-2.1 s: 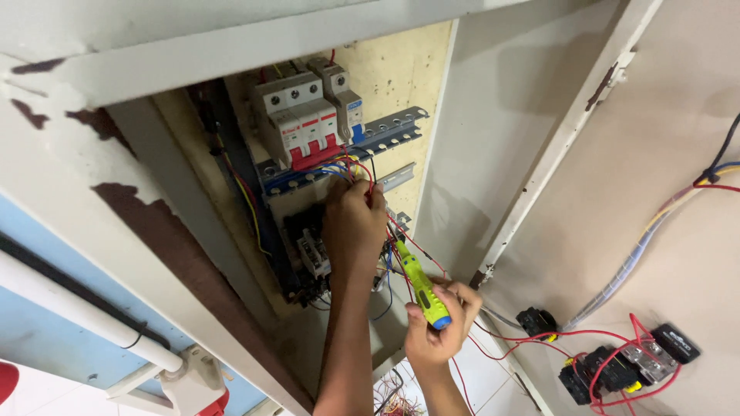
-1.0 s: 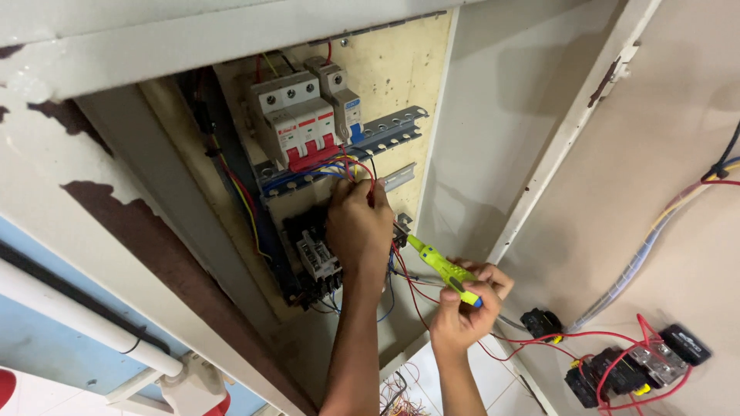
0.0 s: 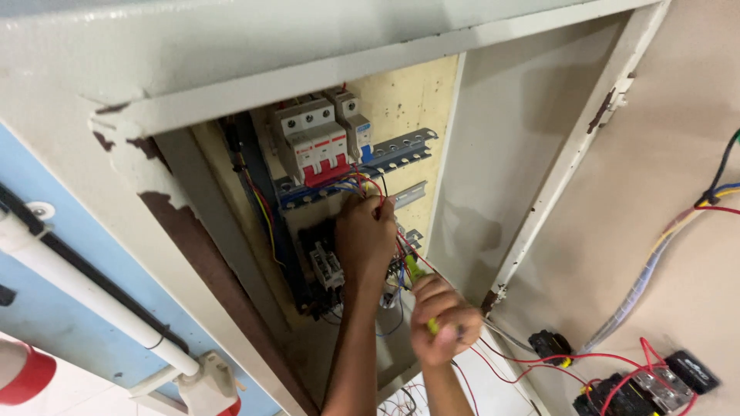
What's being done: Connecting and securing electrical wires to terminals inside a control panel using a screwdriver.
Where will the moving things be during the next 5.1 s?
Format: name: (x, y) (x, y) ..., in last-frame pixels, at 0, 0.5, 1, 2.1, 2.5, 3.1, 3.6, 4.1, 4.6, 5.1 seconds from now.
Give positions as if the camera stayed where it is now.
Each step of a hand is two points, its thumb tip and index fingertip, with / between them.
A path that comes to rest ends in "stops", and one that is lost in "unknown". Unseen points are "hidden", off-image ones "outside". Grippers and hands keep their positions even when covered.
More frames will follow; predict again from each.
yellow-green screwdriver: (417, 280) (446, 273) (455, 262) (449, 280) (446, 284) (448, 285) (445, 287) (442, 285) (439, 285) (448, 281)
right hand: (448, 318)/(442, 323) (473, 281)/(473, 291) (454, 285)/(459, 278) (462, 297)/(482, 299) (458, 301)/(476, 304) (458, 300)/(477, 303) (455, 303)/(475, 307) (452, 303)/(471, 304) (452, 307)/(472, 313) (466, 300)/(477, 298)

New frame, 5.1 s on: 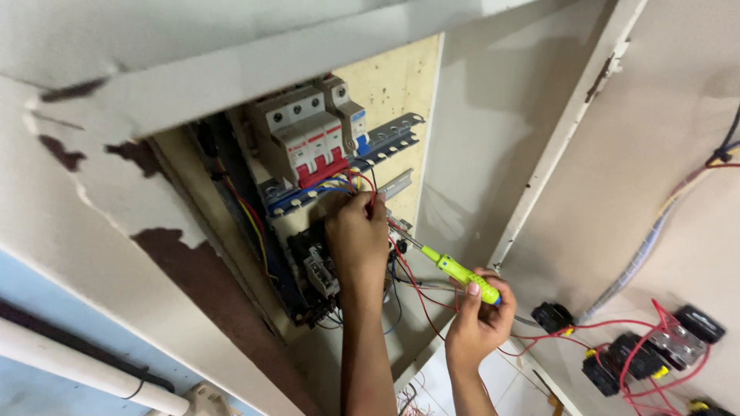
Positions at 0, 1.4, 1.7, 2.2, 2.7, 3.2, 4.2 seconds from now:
yellow-green screwdriver: (456, 270) (461, 275) (457, 275) (447, 283) (450, 276) (463, 268) (479, 244)
short black wire: (373, 178) (377, 186) (378, 184) (378, 184) (378, 184) (376, 179) (402, 187)
left hand: (379, 196)/(377, 206) (380, 219)/(377, 205) (364, 228)/(363, 195) (339, 243)/(342, 216) (349, 221)/(343, 206) (391, 204)/(377, 204) (358, 223)/(323, 208)
right hand: (477, 288)/(488, 284) (485, 295)/(499, 291) (476, 292)/(490, 289) (458, 307)/(470, 305) (467, 299)/(475, 298) (480, 295)/(501, 281) (445, 227)/(468, 207)

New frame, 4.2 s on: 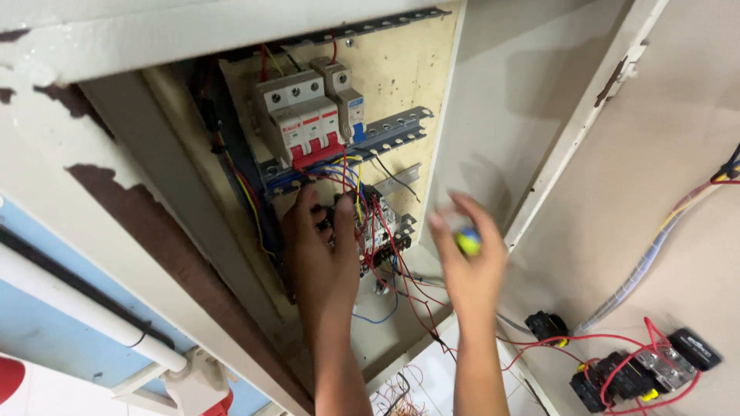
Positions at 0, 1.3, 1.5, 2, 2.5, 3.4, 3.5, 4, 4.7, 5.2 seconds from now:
yellow-green screwdriver: (467, 240) (405, 165) (408, 158) (414, 222) (415, 208) (399, 228) (396, 226) (389, 223) (381, 223) (395, 191)
short black wire: (393, 176) (374, 157) (374, 154) (360, 185) (373, 179) (362, 189) (360, 184) (365, 184) (359, 177) (358, 191)
left hand: (346, 206)/(316, 189) (358, 169)/(372, 192) (357, 169)/(370, 196) (318, 210)/(330, 202) (306, 220)/(298, 202) (360, 201)/(361, 193) (363, 204)/(363, 196) (364, 200)/(364, 193) (359, 202)/(346, 172) (365, 217)/(345, 183)
right hand: (435, 221)/(460, 202) (385, 160)/(379, 153) (384, 155)/(379, 152) (388, 215)/(377, 209) (398, 201)/(395, 185) (361, 170)/(360, 168) (361, 169)/(360, 167) (371, 167)/(364, 160) (370, 161)/(365, 158) (372, 186)/(364, 178)

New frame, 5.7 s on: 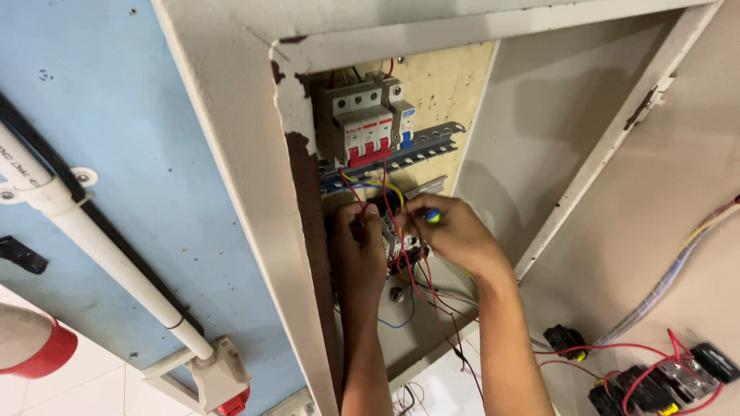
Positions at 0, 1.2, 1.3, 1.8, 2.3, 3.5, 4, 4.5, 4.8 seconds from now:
yellow-green screwdriver: (431, 216) (431, 216) (430, 212) (441, 166) (415, 332) (415, 332) (415, 332) (436, 315) (437, 328)
short black wire: (401, 199) (402, 176) (401, 174) (400, 178) (411, 184) (393, 192) (404, 188) stops
left hand: (369, 208)/(364, 207) (394, 197)/(384, 193) (394, 199)/(385, 198) (386, 205)/(380, 194) (382, 213)/(375, 198) (382, 218)/(379, 199) (369, 237)/(373, 226) (403, 267)/(351, 226) (453, 242)/(436, 202)
right hand: (412, 223)/(399, 213) (409, 157)/(412, 144) (407, 157)/(410, 142) (408, 166)/(408, 147) (410, 159)/(412, 144) (392, 193)/(391, 175) (434, 325)/(429, 325) (408, 337)/(419, 301) (384, 326)/(406, 285)

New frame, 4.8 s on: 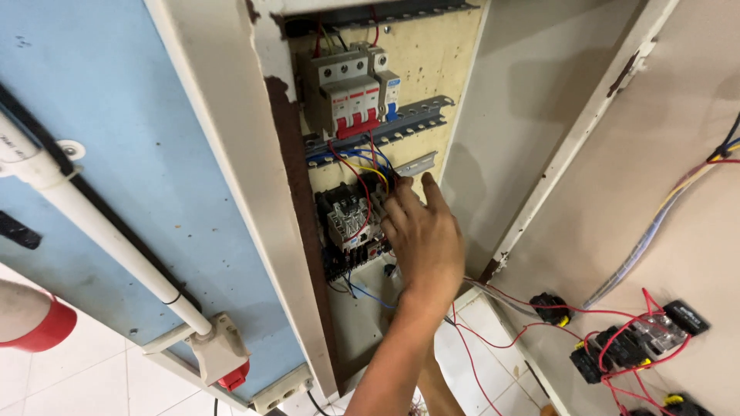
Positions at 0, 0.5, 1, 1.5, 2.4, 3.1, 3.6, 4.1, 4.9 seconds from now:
yellow-green screwdriver: (429, 306) (432, 326) (491, 363) (465, 225) (448, 223) (453, 218) (458, 227) (548, 299) (452, 284)
long red wire: hidden hidden hidden hidden hidden hidden hidden (411, 296) (427, 288)
left hand: (443, 219)/(426, 180) (389, 220)/(379, 186) (387, 233)/(384, 201) (396, 204)/(393, 198) (403, 201)/(397, 196) (393, 192)/(392, 202) (399, 186)/(400, 197) (420, 360)/(407, 315) (408, 268)/(396, 255)
right hand: (377, 304)/(398, 265) (433, 344)/(429, 314) (502, 361)/(497, 349) (465, 233)/(470, 225) (451, 235)/(455, 229) (459, 231)/(477, 247) (458, 238)/(482, 238) (559, 312)/(593, 322) (448, 290)/(473, 287)

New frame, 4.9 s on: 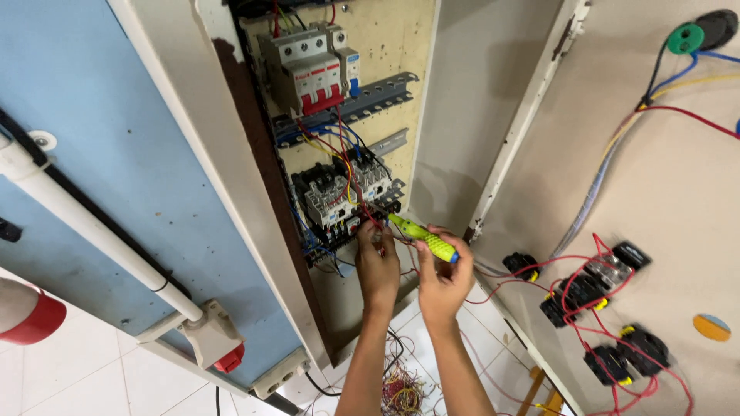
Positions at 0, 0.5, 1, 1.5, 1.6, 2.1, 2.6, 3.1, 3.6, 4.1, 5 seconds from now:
yellow-green screwdriver: (421, 235) (424, 228) (418, 234) (411, 237) (410, 234) (404, 219) (415, 229) (413, 230) (413, 227) (396, 233) (401, 241)
long red wire: (405, 250) (391, 246) (386, 244) (387, 243) (387, 245) (383, 246) (386, 250) stops
left hand: (385, 231)/(373, 221) (367, 227)/(377, 219) (362, 218)/(372, 211) (364, 214)/(372, 214) (365, 216)/(371, 213) (362, 220)/(368, 215) stops
right hand: (419, 242)/(442, 238) (428, 241)/(446, 235) (422, 245)/(440, 241) (414, 251)/(431, 247) (414, 248)/(431, 245) (405, 234)/(425, 244) (427, 244)/(447, 230) (423, 249)/(441, 240) (425, 244)/(433, 242) (407, 257)/(423, 262) (409, 255)/(422, 247)

